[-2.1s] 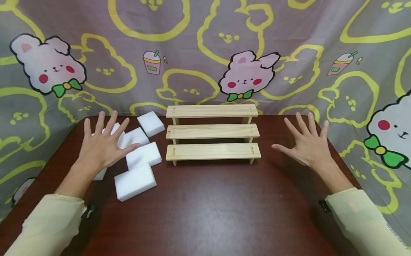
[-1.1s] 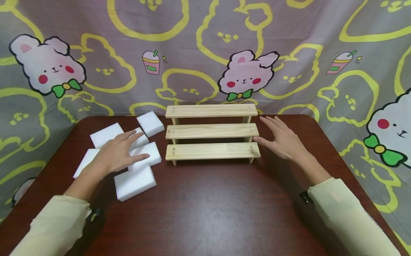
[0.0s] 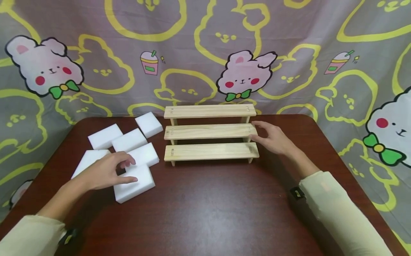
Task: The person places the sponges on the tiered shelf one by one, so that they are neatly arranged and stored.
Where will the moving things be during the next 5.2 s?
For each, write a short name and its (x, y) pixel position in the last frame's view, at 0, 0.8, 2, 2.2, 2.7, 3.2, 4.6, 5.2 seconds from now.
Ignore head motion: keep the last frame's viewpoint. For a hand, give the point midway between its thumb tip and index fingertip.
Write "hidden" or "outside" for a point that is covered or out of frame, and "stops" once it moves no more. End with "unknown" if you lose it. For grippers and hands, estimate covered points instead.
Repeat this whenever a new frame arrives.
white rectangular sponge: (136, 183) (135, 183) (138, 177) (140, 174) (147, 165) (150, 161) (159, 149) (167, 140)
left hand: (135, 174) (131, 184) (134, 179) (135, 177) (142, 167) (145, 162) (154, 148) (160, 140)

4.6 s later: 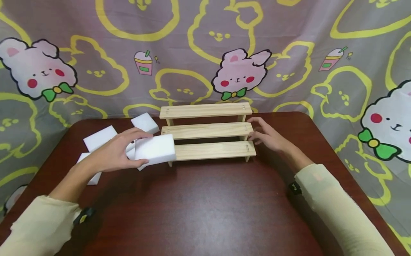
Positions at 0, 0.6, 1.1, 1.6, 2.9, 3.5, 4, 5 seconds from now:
white rectangular sponge: (155, 150) (162, 140) (178, 131) (192, 123) (218, 109) (225, 107) (227, 104) (228, 105)
left hand: (150, 149) (156, 141) (172, 130) (186, 122) (212, 108) (220, 106) (221, 104) (223, 104)

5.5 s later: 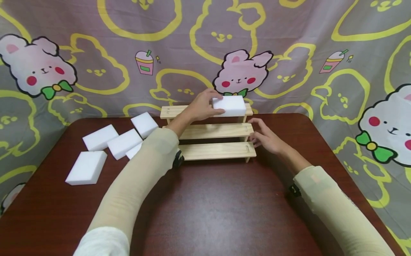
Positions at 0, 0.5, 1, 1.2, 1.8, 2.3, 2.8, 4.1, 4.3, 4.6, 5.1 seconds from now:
left hand: (223, 105) (222, 101) (210, 101) (204, 104) (176, 110) (154, 118) (129, 131) (84, 161) (84, 160) (86, 160) (81, 160)

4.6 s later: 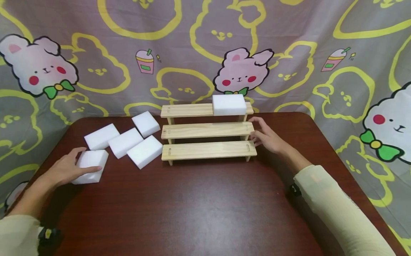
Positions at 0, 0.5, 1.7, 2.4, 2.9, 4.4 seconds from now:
white rectangular sponge: (91, 166) (89, 162) (96, 153) (120, 138) (130, 130) (143, 112)
left hand: (88, 159) (82, 158) (90, 151) (113, 138) (123, 130) (140, 115)

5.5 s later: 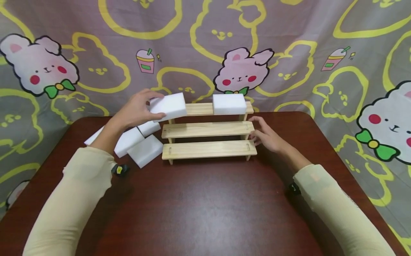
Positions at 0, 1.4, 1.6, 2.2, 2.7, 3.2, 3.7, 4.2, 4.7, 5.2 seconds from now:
white rectangular sponge: (168, 107) (186, 104) (187, 105) (188, 105) stops
left hand: (164, 107) (182, 103) (183, 103) (184, 104) (187, 104) (187, 104) (186, 102) (171, 102) (153, 115) (136, 130)

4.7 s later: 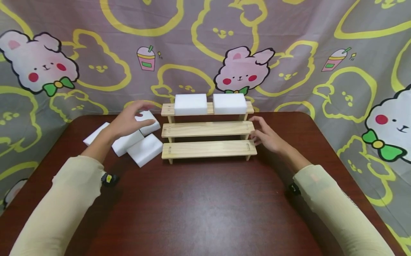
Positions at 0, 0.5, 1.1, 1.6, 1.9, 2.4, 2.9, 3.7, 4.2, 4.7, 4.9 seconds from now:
white rectangular sponge: (127, 143) (127, 143) (127, 143) (127, 137) (129, 137) (129, 138) (128, 140) (129, 131) (132, 129) (135, 130) (136, 129)
left hand: (153, 113) (136, 129) (128, 140) (128, 143) (129, 143) (127, 141) (124, 144) (123, 133) (125, 132) (128, 132) (129, 131)

